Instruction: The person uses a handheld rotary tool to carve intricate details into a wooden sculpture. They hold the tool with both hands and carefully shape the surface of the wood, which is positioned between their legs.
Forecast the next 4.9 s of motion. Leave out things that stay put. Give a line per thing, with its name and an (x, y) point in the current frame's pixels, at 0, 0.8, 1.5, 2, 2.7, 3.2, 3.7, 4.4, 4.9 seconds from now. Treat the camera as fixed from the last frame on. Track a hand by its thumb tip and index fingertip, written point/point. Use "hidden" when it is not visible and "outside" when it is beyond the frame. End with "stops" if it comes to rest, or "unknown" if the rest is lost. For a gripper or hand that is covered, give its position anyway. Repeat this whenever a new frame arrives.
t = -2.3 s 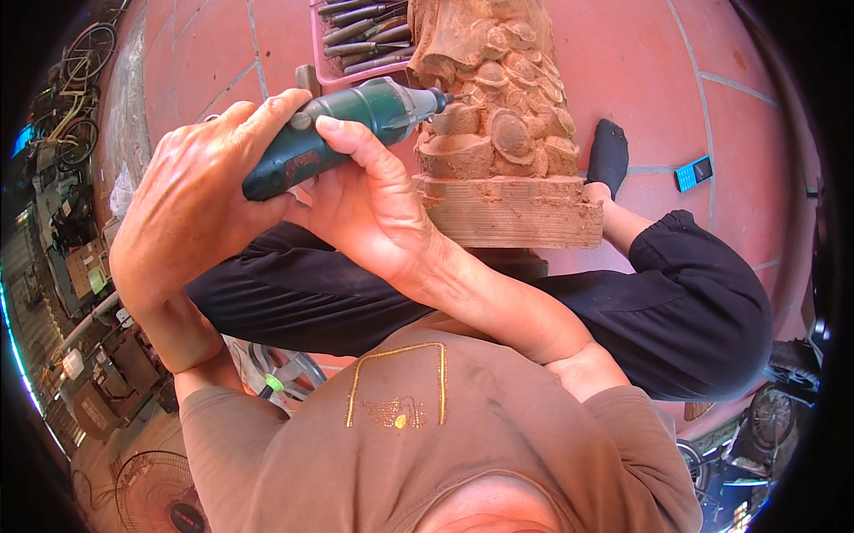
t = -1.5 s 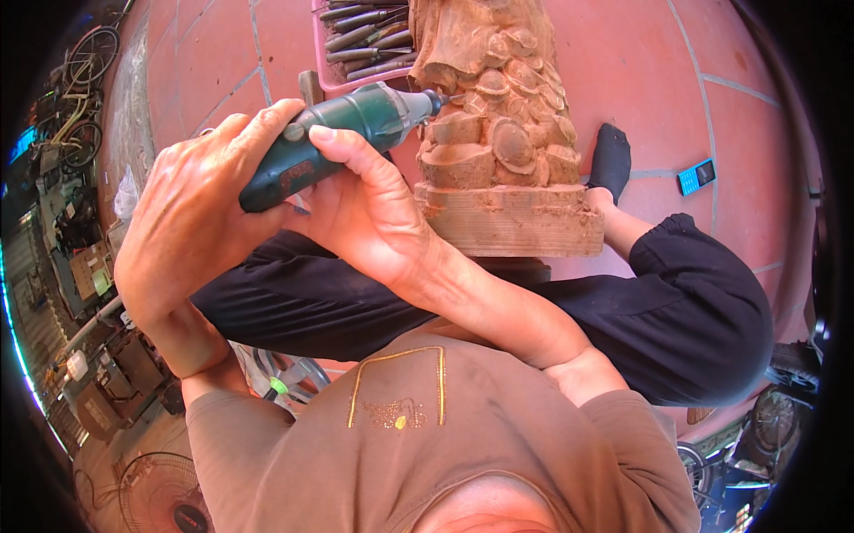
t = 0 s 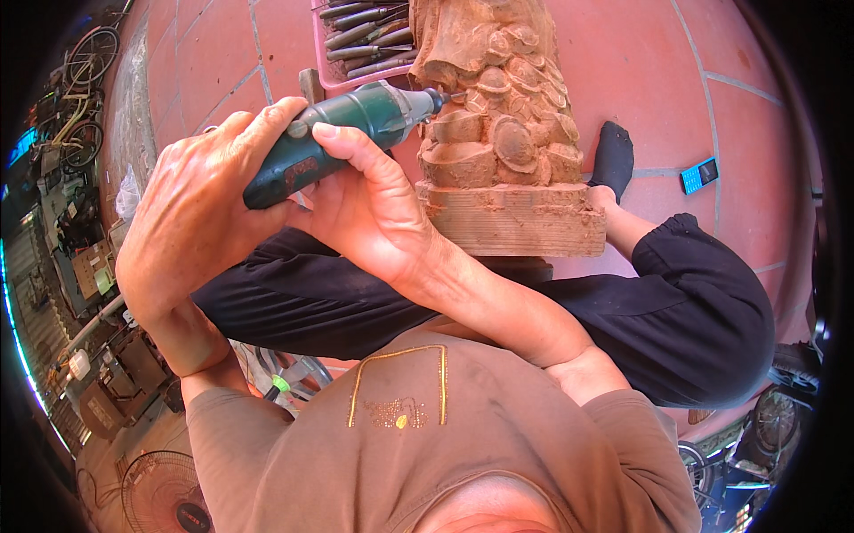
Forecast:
green rotary tool: (339, 135) (336, 146) (337, 141) (335, 145) (339, 147) (329, 133) (324, 120) (325, 98) (325, 97)
left hand: (266, 201)/(294, 99) (264, 214)/(289, 110) (265, 205)/(293, 104) (263, 213)/(291, 109) (266, 213)/(296, 110) (255, 205)/(289, 94) (243, 182)/(294, 78) (234, 164)/(301, 58) (236, 159)/(303, 58)
right hand: (322, 130)/(314, 121) (323, 142)/(309, 127) (325, 139)/(315, 125) (324, 139)/(305, 130) (327, 143)/(310, 130) (321, 125)/(290, 118) (316, 110)/(282, 109) (320, 81)/(281, 86) (319, 79)/(285, 83)

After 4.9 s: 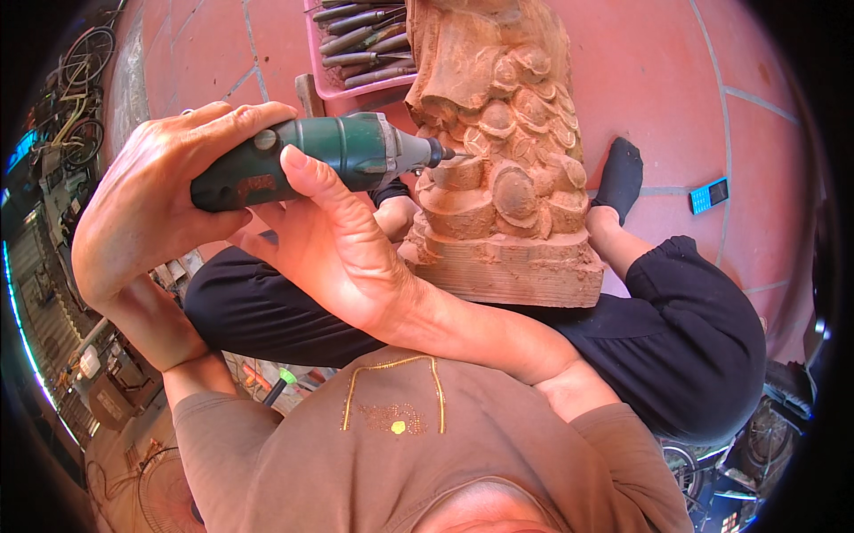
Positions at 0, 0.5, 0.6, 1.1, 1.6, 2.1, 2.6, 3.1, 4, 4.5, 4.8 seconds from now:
green rotary tool: (311, 157) (305, 157) (304, 156) (315, 150) (310, 168) (318, 182) (339, 177) stops
left hand: (228, 222)/(284, 109) (226, 223)/(277, 109) (225, 221)/(275, 108) (242, 215)/(282, 105) (243, 237)/(267, 126) (253, 258)/(274, 136) (271, 247)/(301, 126) (278, 243)/(310, 123) stops
right hand: (300, 148)/(266, 145) (294, 148)/(262, 149) (293, 148)/(263, 148) (303, 145)/(272, 135) (293, 177)/(263, 160) (293, 198)/(265, 163) (319, 180)/(290, 161) (328, 178)/(302, 158) (329, 185)/(296, 166) (322, 184)/(298, 165) (329, 181)/(299, 163)

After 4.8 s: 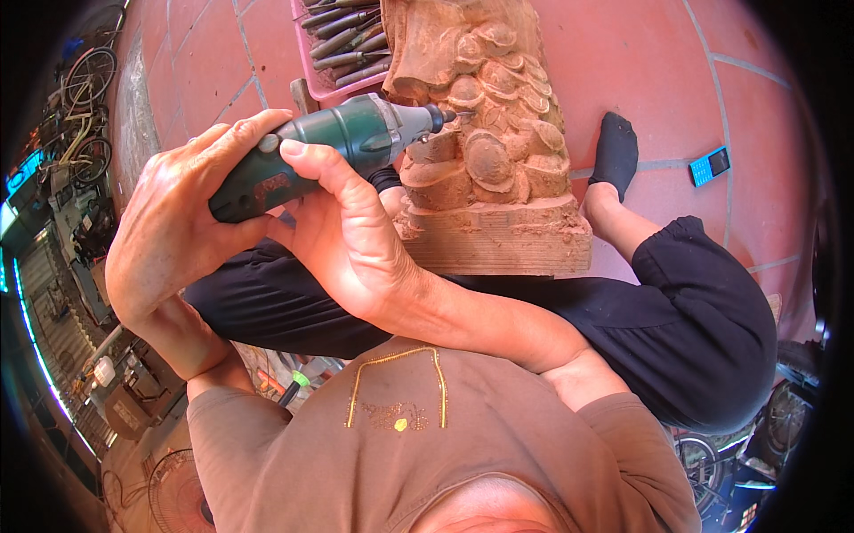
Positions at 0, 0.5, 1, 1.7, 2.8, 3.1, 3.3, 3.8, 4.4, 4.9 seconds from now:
green rotary tool: (320, 149) (318, 155) (316, 161) (309, 163) (309, 165) (314, 159) (317, 155) (321, 152) (319, 151) (314, 154)
left hand: (262, 222)/(285, 109) (257, 222)/(283, 113) (253, 229)/(278, 119) (254, 233)/(273, 123) (246, 230)/(269, 124) (249, 222)/(282, 115) (251, 223)/(285, 110) (253, 221)/(290, 107) (252, 216)/(288, 109) (246, 217)/(280, 112)
right hand: (299, 147)/(278, 140) (297, 152)/(275, 146) (294, 159)/(270, 151) (289, 161)/(266, 154) (285, 162)/(264, 154) (290, 157)/(274, 147) (295, 147)/(274, 142) (300, 141)/(279, 136) (295, 146)/(279, 137) (288, 150)/(273, 144)

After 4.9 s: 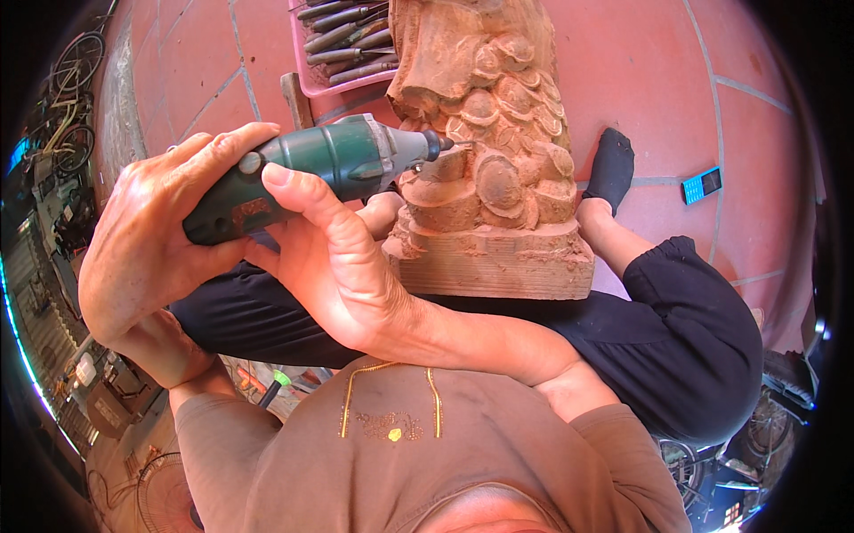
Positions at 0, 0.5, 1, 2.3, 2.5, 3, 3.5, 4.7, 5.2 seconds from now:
green rotary tool: (306, 175) (299, 178) (311, 166) (311, 175) (305, 175) (318, 160) (331, 149) (323, 155) (317, 163)
left hand: (231, 240)/(268, 125) (231, 245)/(260, 128) (240, 234)/(275, 113) (235, 239)/(277, 120) (234, 238)/(270, 121) (246, 239)/(273, 108) (245, 228)/(289, 95) (248, 237)/(281, 103) (241, 236)/(276, 110)
right hand: (279, 175)/(260, 160) (269, 182)/(251, 168) (287, 163)/(260, 152) (285, 177)/(267, 159) (276, 177)/(256, 162) (291, 158)/(270, 139) (311, 143)/(292, 126) (301, 153)/(284, 131) (292, 164)/(277, 140)

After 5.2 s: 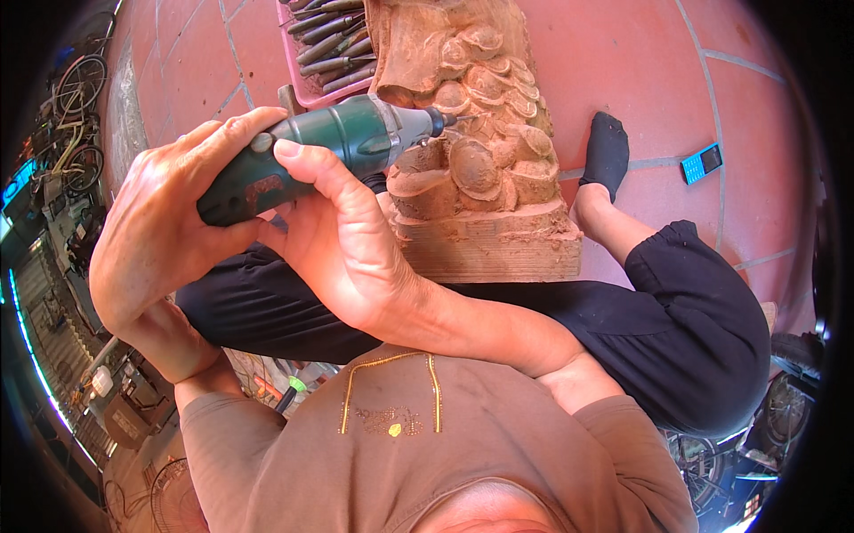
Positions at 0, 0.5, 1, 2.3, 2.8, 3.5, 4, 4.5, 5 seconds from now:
left hand: (248, 224)/(275, 110) (248, 237)/(267, 118) (241, 234)/(269, 122) (236, 226)/(272, 96) (239, 220)/(280, 92) (236, 218)/(281, 91) (239, 222)/(279, 94) (226, 236)/(262, 110) (229, 228)/(268, 100)
right hand: (289, 151)/(276, 135) (288, 155)/(262, 147) (282, 165)/(260, 157) (281, 141)/(253, 131) (302, 127)/(270, 114) (299, 130)/(269, 118) (295, 136)/(268, 120) (283, 147)/(256, 134) (279, 147)/(261, 133)

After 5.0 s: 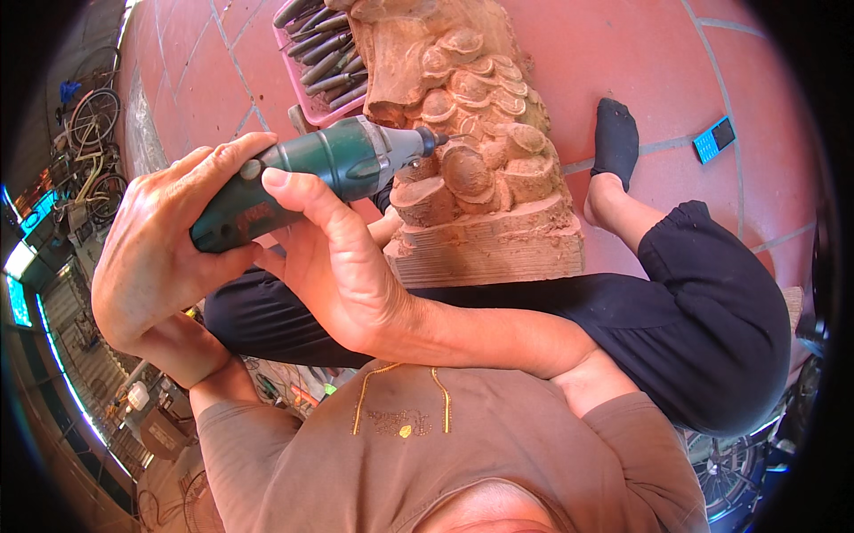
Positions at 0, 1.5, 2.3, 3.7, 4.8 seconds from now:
green rotary tool: (307, 177) (301, 166) (302, 169) (300, 171) (305, 158)
left hand: (247, 250)/(267, 134) (225, 234)/(270, 119) (227, 237)/(268, 120) (224, 240)/(268, 123) (242, 234)/(268, 113)
right hand: (279, 177)/(265, 165) (278, 158)/(262, 151) (273, 165)/(257, 154) (280, 161)/(254, 155) (280, 152)/(258, 142)

